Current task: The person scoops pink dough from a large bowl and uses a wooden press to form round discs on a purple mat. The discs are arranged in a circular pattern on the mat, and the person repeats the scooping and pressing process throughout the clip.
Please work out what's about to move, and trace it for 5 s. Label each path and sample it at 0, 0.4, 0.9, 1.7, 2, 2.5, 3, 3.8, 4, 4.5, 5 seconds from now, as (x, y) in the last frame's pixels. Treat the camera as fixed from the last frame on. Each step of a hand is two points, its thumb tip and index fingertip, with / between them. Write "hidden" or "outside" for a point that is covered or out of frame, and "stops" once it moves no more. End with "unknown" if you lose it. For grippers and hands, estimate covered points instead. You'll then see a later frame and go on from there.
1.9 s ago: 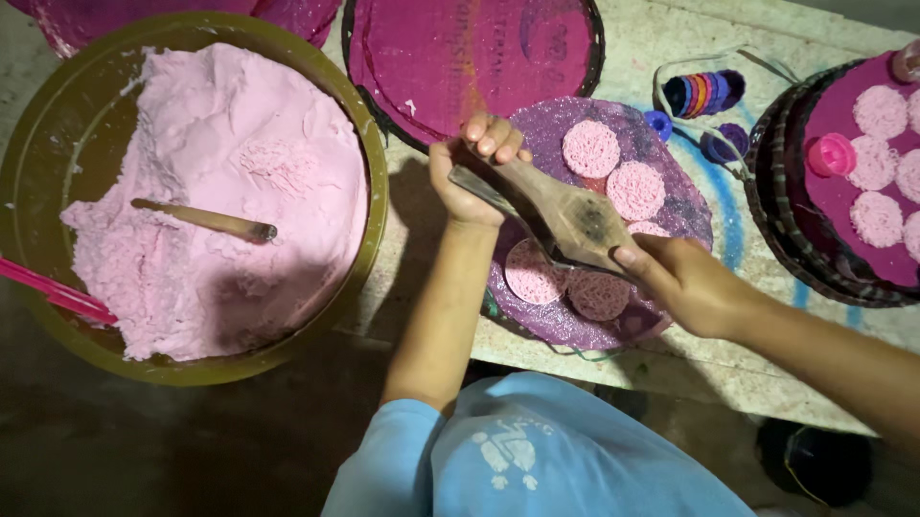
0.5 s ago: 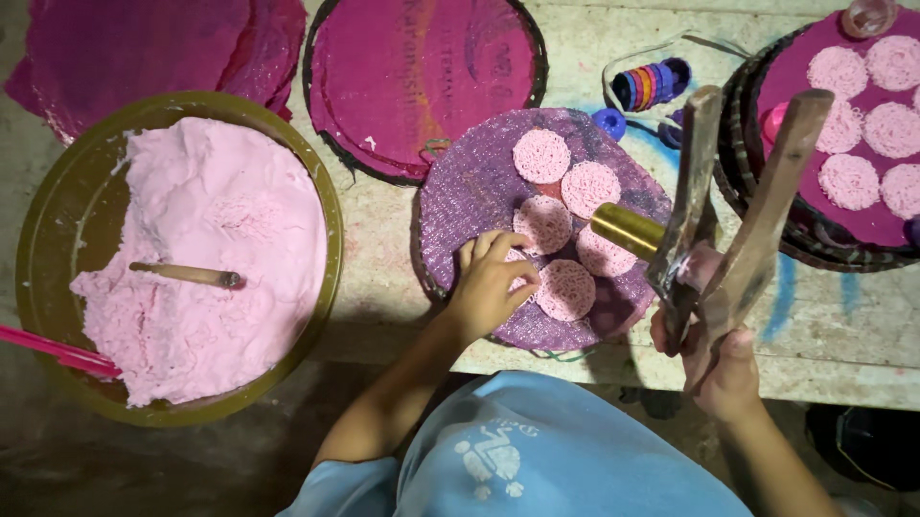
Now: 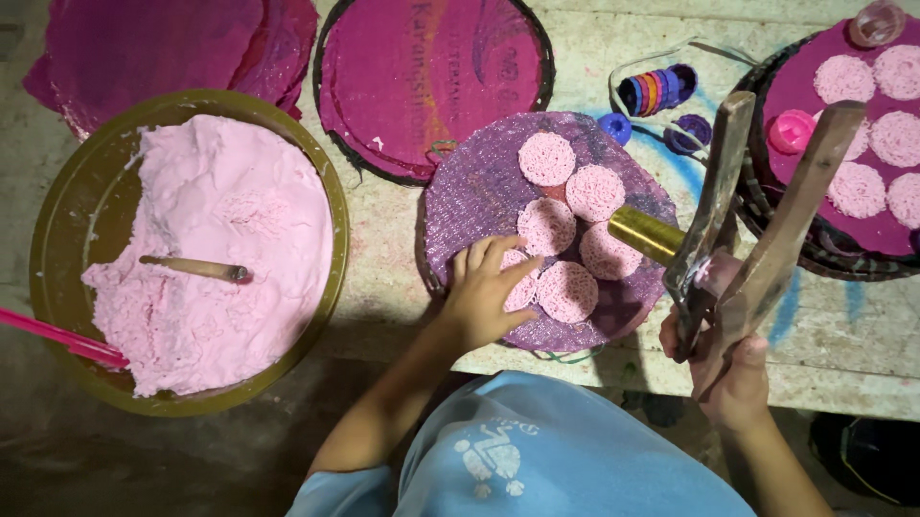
wooden dough press with brass cylinder: (719, 273) (721, 275) (734, 281) (729, 279) (731, 261) (694, 261) (614, 237) (484, 209) (493, 193) (480, 205) (486, 181)
thin white ring mold: (510, 280) (507, 279) (507, 281) (500, 267) (210, 242) (475, 217) (478, 230) stops
left hand: (533, 315)/(537, 269) (536, 295)/(533, 286) (518, 278)/(522, 275) (504, 304)/(477, 227) (264, 270)/(144, 204) (488, 249)/(451, 181) (477, 199)/(452, 158) (360, 173)/(390, 178) (375, 155)/(402, 164) (359, 159)/(389, 168) (358, 141)/(394, 147)
right hand: (766, 343)/(703, 277) (767, 356)/(707, 281) (776, 358)/(716, 290) (773, 354)/(707, 294) (778, 337)/(709, 281) (737, 336)/(692, 263) (661, 284)/(616, 303) (528, 209)/(565, 244) (533, 196)/(563, 217) (523, 206)/(535, 224) (527, 181)/(546, 201)

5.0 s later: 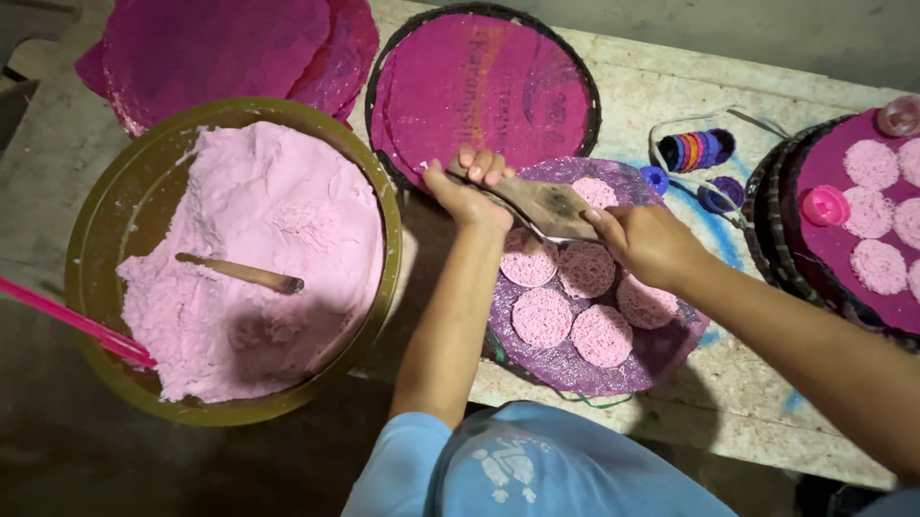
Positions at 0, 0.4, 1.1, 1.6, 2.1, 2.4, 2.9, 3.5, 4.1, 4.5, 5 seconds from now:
wooden dough press with brass cylinder: (549, 210) (557, 208) (715, 250) (750, 269) (762, 275) (766, 282) (769, 290) (768, 287) (776, 292) (776, 294) (784, 297)
thin white ring mold: (529, 258) (529, 258) (530, 259) (532, 261) (533, 258) (534, 260) (536, 258) (531, 258) (529, 257) (530, 256) (538, 194)
left hand: (431, 155)/(466, 165) (495, 208)/(521, 214) (508, 292)/(526, 265) (493, 269)/(513, 237) (500, 255)/(498, 253) (511, 255)/(513, 253) (493, 287)/(505, 249) (502, 288)/(511, 243) (514, 286)/(524, 206) (524, 294)/(535, 213) (538, 230)/(541, 144)
right hand: (591, 215)/(602, 236) (602, 221)/(608, 244) (753, 314)/(689, 317) (787, 329)/(714, 323) (801, 340)/(725, 326) (805, 342)/(729, 329) (808, 350)/(735, 337) (805, 349)/(735, 335) (813, 354)/(740, 337) (812, 355)/(740, 338) (820, 362)/(742, 358)

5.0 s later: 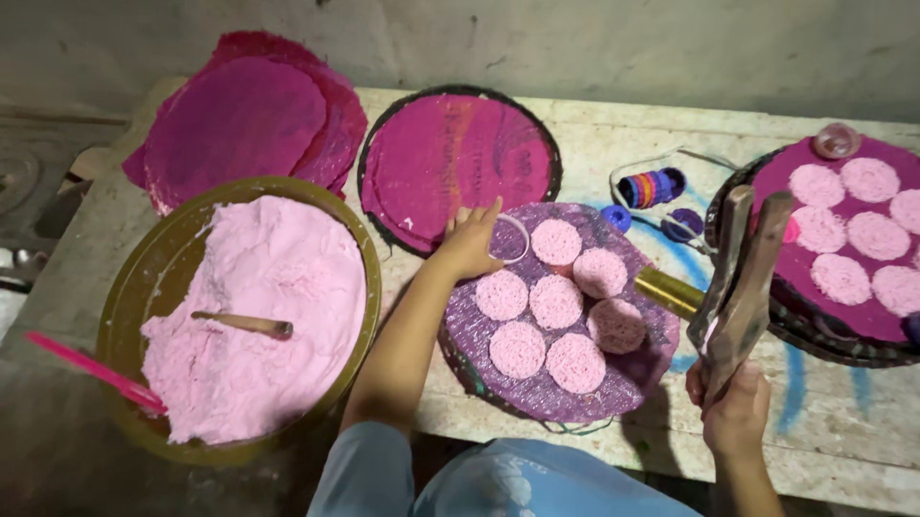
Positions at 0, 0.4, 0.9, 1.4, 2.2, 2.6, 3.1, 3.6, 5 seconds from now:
wooden dough press with brass cylinder: (722, 309) (555, 400) outside (134, 423) (57, 402) (73, 403) (102, 372) (175, 364) (73, 330)
thin white ring mold: (503, 238) (487, 249) stops
wooden-handled dough spatula: (243, 323) (243, 323) (243, 323) (243, 323) (218, 301) (256, 353) (256, 337) (179, 369) (123, 335)
left hand: (503, 269)/(497, 195) (544, 409)/(560, 371) outside/(371, 506) (82, 484)/(125, 461) (102, 391)/(87, 375) (105, 390)/(89, 370) (116, 382)/(99, 353) (191, 391)/(182, 354) (102, 334)/(71, 308)
right hand: (759, 364)/(699, 372) (608, 459)/(652, 405) outside/(386, 503) (257, 306)/(216, 295) (197, 301)/(193, 305) (245, 370)/(223, 364) (233, 356)/(237, 345) (180, 393)/(153, 372) (119, 358)/(81, 334)

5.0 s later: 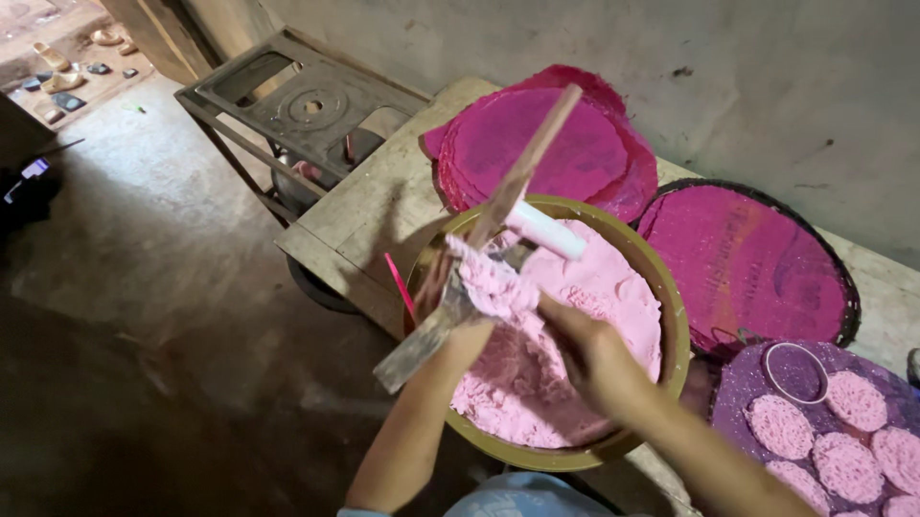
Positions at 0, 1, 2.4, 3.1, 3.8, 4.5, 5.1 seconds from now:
wooden dough press with brass cylinder: (474, 273) (426, 236) outside outside outside outside (908, 495)
thin white ring mold: (795, 373) (795, 373) (795, 373) (795, 373) (773, 461) (827, 503) (827, 503)
wooden-handled dough spatula: (539, 304) (591, 344) (560, 346) stops
round purple mesh tray: (827, 445) (827, 445) (851, 478) (867, 493) (913, 495) outside outside
left hand: (496, 289)/(481, 254) (444, 280)/(445, 265) (786, 374)/(770, 339) outside (792, 467)/(764, 367) (789, 394)/(798, 368) (771, 351)/(804, 356)
right hand: (553, 329)/(533, 293) (594, 366)/(584, 333) outside outside outside outside outside

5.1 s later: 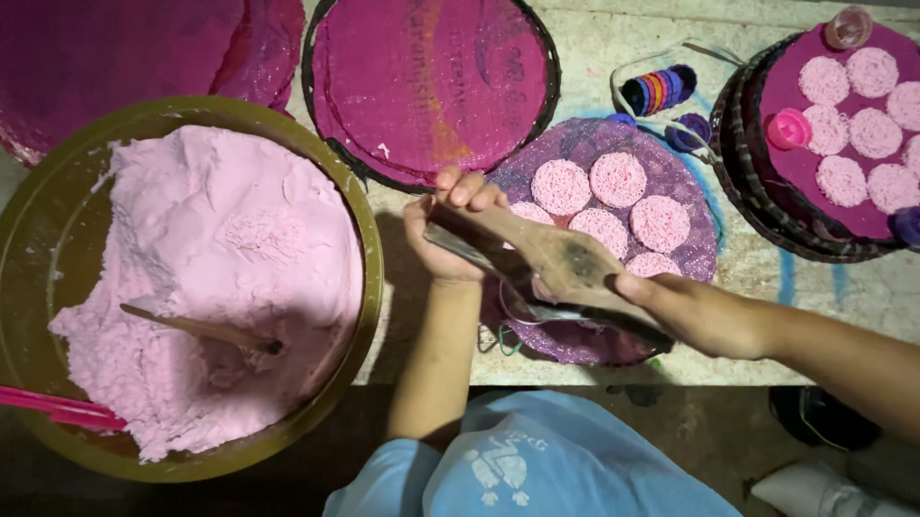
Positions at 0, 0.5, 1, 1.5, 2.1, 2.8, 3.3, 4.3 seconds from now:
wooden dough press with brass cylinder: (561, 269) (572, 263) (552, 275) (562, 254) (575, 246) (697, 281) (716, 278) (413, 71)
thin white ring mold: (529, 297) (529, 297) (529, 297) (529, 297) (529, 297) (528, 300) (528, 300) (430, 307)
left hand: (416, 201)/(443, 190) (438, 208)/(466, 193) (429, 202)/(450, 203) (446, 182)/(468, 180) (479, 274)/(485, 244) (498, 313)/(513, 274) (540, 331)/(501, 260) (442, 279)/(434, 245)
right hand: (618, 276)/(614, 332) (624, 281)/(627, 305) (601, 292)/(603, 329) (612, 269)/(621, 305) (624, 281)/(604, 279) (753, 355)/(679, 310) (765, 351)/(686, 309) (549, 145)/(544, 127)

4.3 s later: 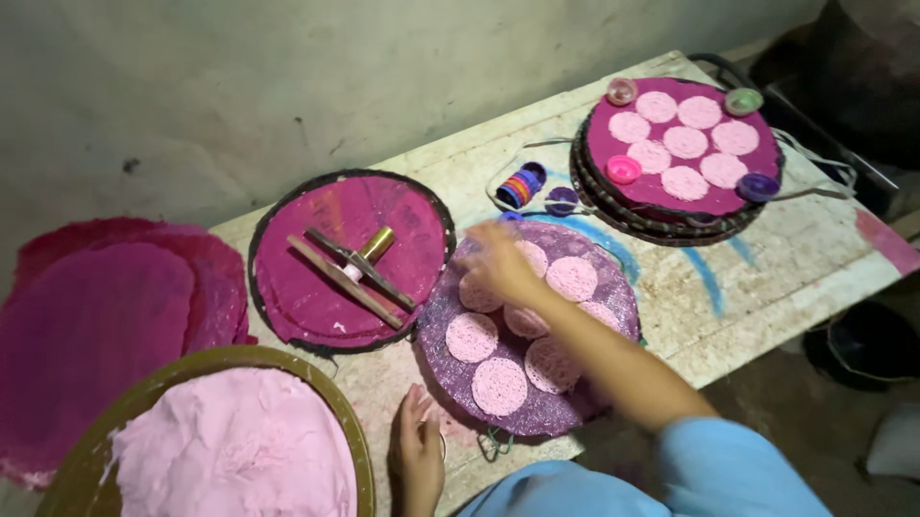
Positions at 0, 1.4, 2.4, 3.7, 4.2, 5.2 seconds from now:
round purple mesh tray: (526, 325) (718, 95) (701, 119) (715, 95) stops
small dark blue plastic cup: hidden hidden hidden (528, 177) (553, 147) (676, 197)
small dark blue plastic cup: hidden hidden hidden (533, 166) (572, 129) (617, 87)
left hand: (432, 417)/(415, 390) (602, 129)/(602, 137) (597, 143)/(597, 147) (539, 178)/(520, 160) (532, 187)/(512, 161) (596, 151)/(586, 122)
right hand: (468, 270)/(457, 260) (787, 101)/(776, 99) (782, 132)/(779, 128) (531, 173)/(527, 155) (581, 121)/(571, 109) (627, 80)/(628, 68)

